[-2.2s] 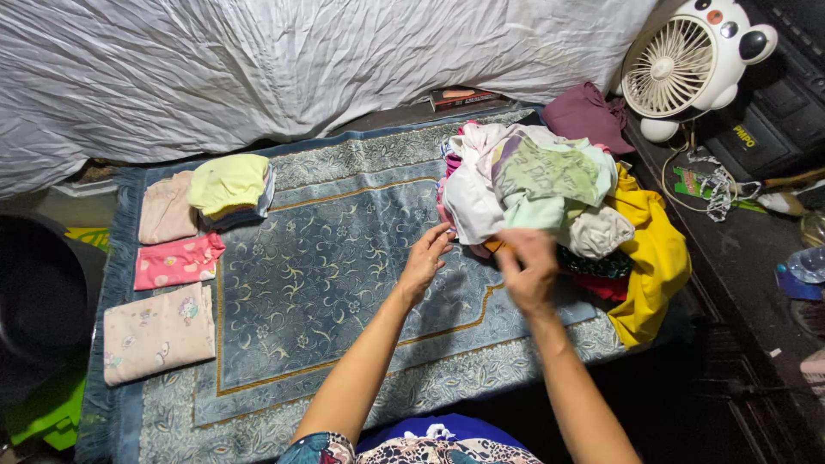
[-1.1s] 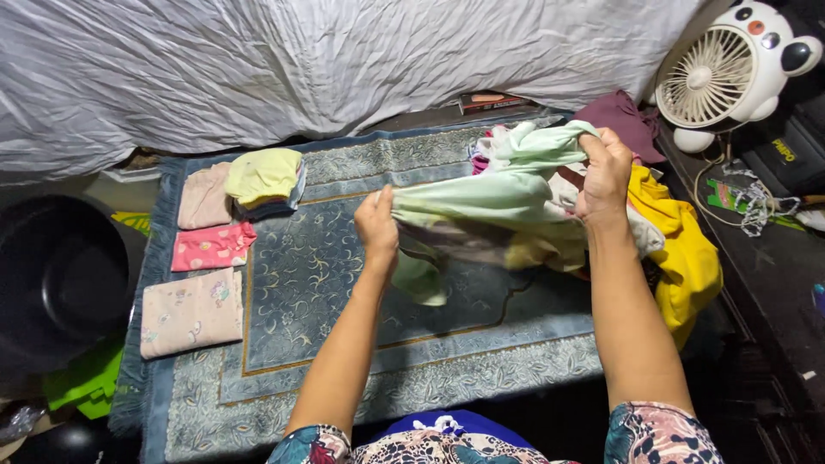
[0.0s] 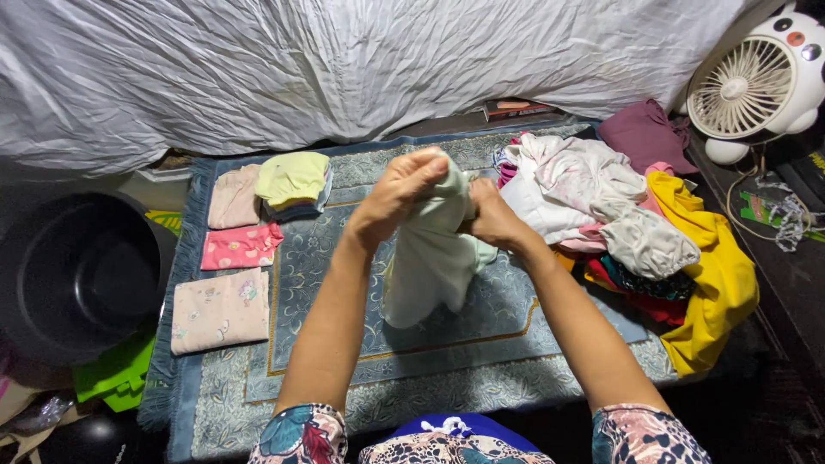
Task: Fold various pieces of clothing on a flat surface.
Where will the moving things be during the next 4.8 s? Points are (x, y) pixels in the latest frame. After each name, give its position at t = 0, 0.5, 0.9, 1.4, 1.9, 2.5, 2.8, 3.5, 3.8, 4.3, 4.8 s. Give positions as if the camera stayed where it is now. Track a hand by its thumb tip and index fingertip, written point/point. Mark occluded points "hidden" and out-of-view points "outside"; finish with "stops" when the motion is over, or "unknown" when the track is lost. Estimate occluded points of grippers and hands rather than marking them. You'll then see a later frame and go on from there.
light green T-shirt with a portrait print: (432, 251) (389, 196) (395, 263) (398, 289) (412, 290) (424, 227) (414, 219) (547, 160) (432, 252) (429, 259) (430, 259)
left hand: (444, 161)/(445, 178) (340, 163)/(337, 164) (398, 328)/(397, 315) (437, 354)/(437, 355) (431, 237)/(428, 216) (385, 162)/(376, 164) (332, 122)/(317, 131) (400, 235)/(406, 231) (341, 295)/(338, 292) (368, 348)/(363, 339) (372, 326)/(366, 321)
right hand: (452, 228)/(455, 196) (517, 134)/(533, 128) (488, 307)/(479, 306) (501, 334)/(502, 335) (491, 321)/(503, 313) (548, 218)/(542, 212) (522, 197)/(522, 195) (572, 88)/(579, 53) (383, 206)/(375, 163) (422, 338)/(415, 318) (426, 317)/(423, 310)

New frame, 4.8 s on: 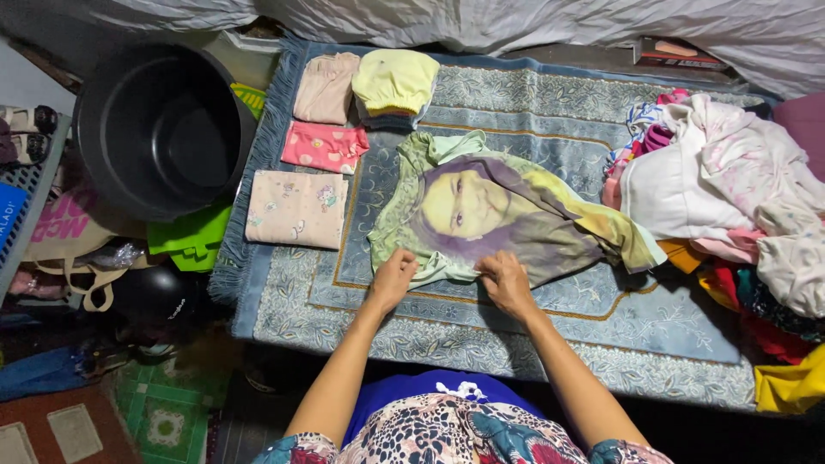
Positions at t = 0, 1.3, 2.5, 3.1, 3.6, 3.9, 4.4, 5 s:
light green T-shirt with a portrait print: (503, 217) (443, 230) (455, 222) (469, 225) (459, 235) (460, 235) (489, 239) (521, 167)
left hand: (422, 270)/(416, 263) (369, 240)/(360, 231) (330, 215)/(324, 203) (336, 210)/(338, 200) (340, 246)/(342, 240) (337, 230)/(335, 218) (308, 205)/(309, 194) (226, 118)/(226, 101)
right hand: (481, 277)/(480, 269) (552, 240)/(547, 247) (614, 196)/(614, 197) (610, 255)/(606, 227) (580, 254)/(584, 239) (581, 256)/(587, 232) (725, 218)/(724, 221) outside

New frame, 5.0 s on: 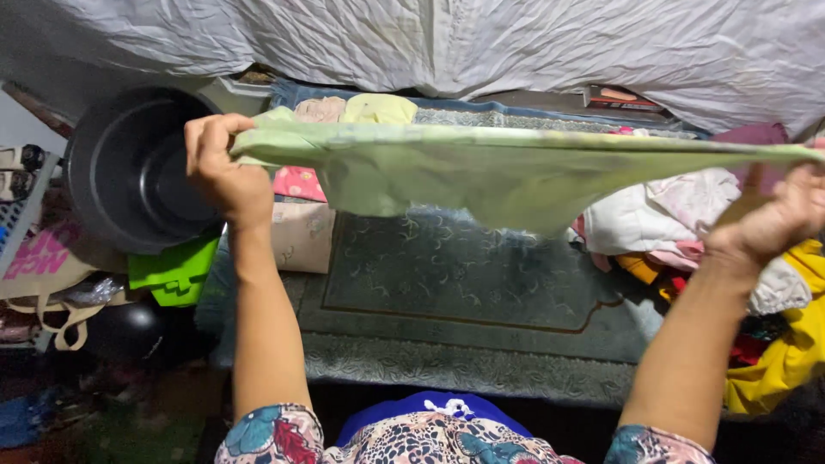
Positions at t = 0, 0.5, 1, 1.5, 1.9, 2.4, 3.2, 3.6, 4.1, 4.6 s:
light green T-shirt with a portrait print: (477, 168) (459, 251) (450, 254) (444, 251) stops
folded pale pink garment with cartoon print: (294, 237) (294, 237) (294, 237) (272, 231) (289, 240) (289, 231) (294, 265) (293, 262) (287, 264) (286, 266)
left hand: (246, 141)/(249, 128) (305, 303)/(325, 295) (328, 283)/(318, 280) (297, 243)/(295, 224) (287, 246)/(269, 242) (285, 236)/(277, 218) (286, 268)/(256, 241) (274, 255)/(262, 247) (271, 268)/(258, 258) (265, 264)/(249, 259)
right hand: (794, 162)/(814, 157) (607, 292)/(608, 293) (453, 296)/(460, 264) (498, 288)/(527, 265) (454, 290)/(461, 261) (375, 299)/(371, 267) (324, 295)/(318, 281) (331, 288)/(323, 269) (330, 287)/(336, 261) (328, 261)/(336, 255)

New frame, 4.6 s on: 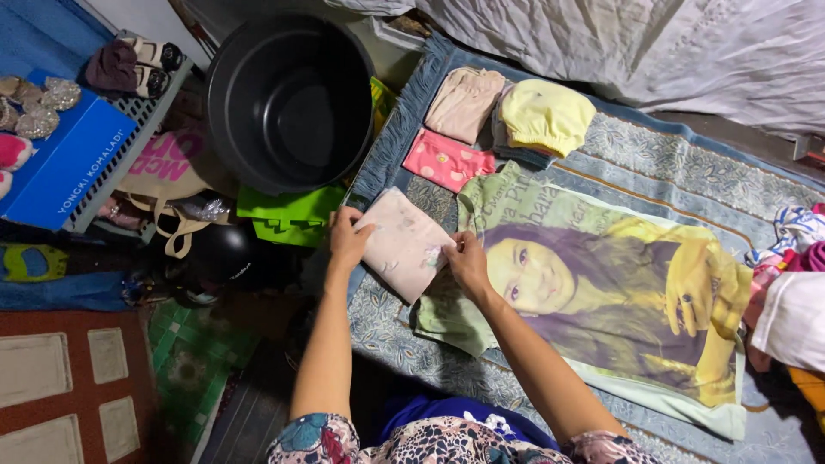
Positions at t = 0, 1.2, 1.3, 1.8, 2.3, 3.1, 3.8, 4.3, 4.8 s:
light green T-shirt with a portrait print: (593, 294) (593, 294) (593, 294) (593, 294) (620, 303) (617, 303) (599, 296) (620, 290) (605, 290)
folded pale pink garment with cartoon print: (404, 244) (402, 201) (403, 202) (405, 215) stops
left hand: (373, 226)/(358, 216) (428, 256)/(443, 210) (417, 255)/(444, 211) (444, 243)/(458, 216) (482, 189)/(482, 181) (502, 204)/(498, 195) (490, 182)/(475, 172) (496, 175)/(488, 162) (522, 266)/(522, 233)
right hand: (443, 246)/(450, 240) (505, 263)/(504, 234) (520, 268)/(522, 244) (541, 288)/(558, 258) (650, 304)/(666, 285) (746, 264)/(759, 263) (750, 266)/(757, 256) (733, 257)/(751, 245) (644, 304)/(667, 277)

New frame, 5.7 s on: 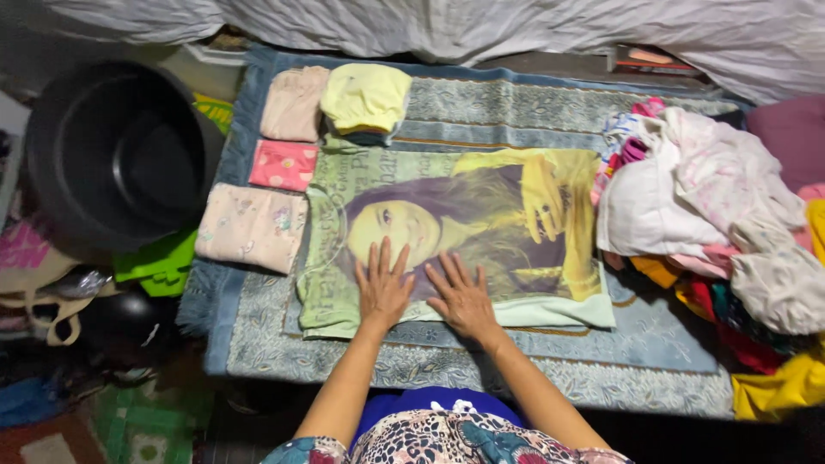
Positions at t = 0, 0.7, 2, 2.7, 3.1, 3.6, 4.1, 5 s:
light green T-shirt with a portrait print: (454, 237) (456, 243) (460, 252) (464, 251) (463, 249) (456, 257) (461, 252) (461, 252)
left hand: (414, 277)/(407, 245) (428, 328)/(429, 314) (396, 327)/(395, 319) (338, 285)/(309, 265) (320, 289)/(303, 283) (320, 319)/(299, 275) (368, 305)/(361, 269) (428, 229)/(404, 192)
right hand: (431, 298)/(432, 263) (604, 320)/(609, 305) (563, 283)/(581, 268) (470, 296)/(480, 264) (400, 323)/(402, 285) (375, 342)/(368, 330) (416, 302)/(423, 265) (498, 227)/(506, 199)

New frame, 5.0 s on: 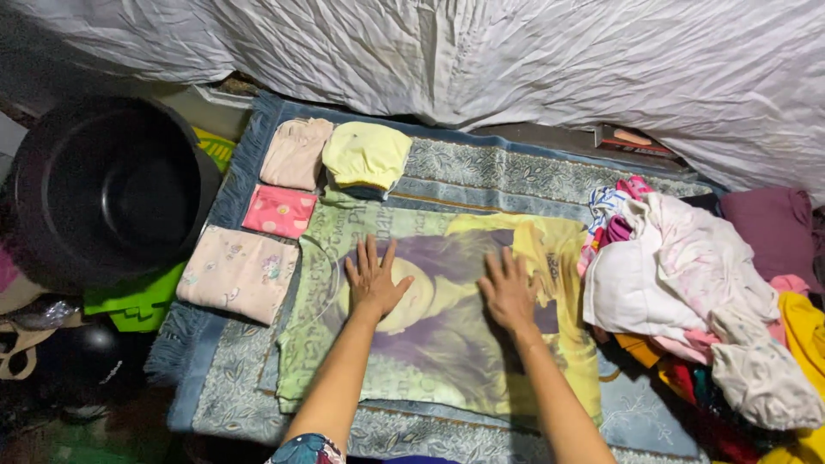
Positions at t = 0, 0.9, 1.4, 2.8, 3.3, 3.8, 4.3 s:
light green T-shirt with a portrait print: (441, 307) (441, 307) (441, 307) (444, 277) (454, 313) (450, 351) (450, 318)
left hand: (411, 278)/(389, 240) (418, 294)/(413, 262) (415, 321)/(414, 287) (343, 381)/(338, 341) (308, 373)/(286, 342) (282, 419)/(288, 405) (309, 324)/(302, 307)
right hand: (480, 281)/(489, 254) (486, 292)/(497, 261) (439, 331)/(448, 295) (578, 397)/(598, 404) (612, 406)/(616, 392) outside (603, 356)/(603, 347)

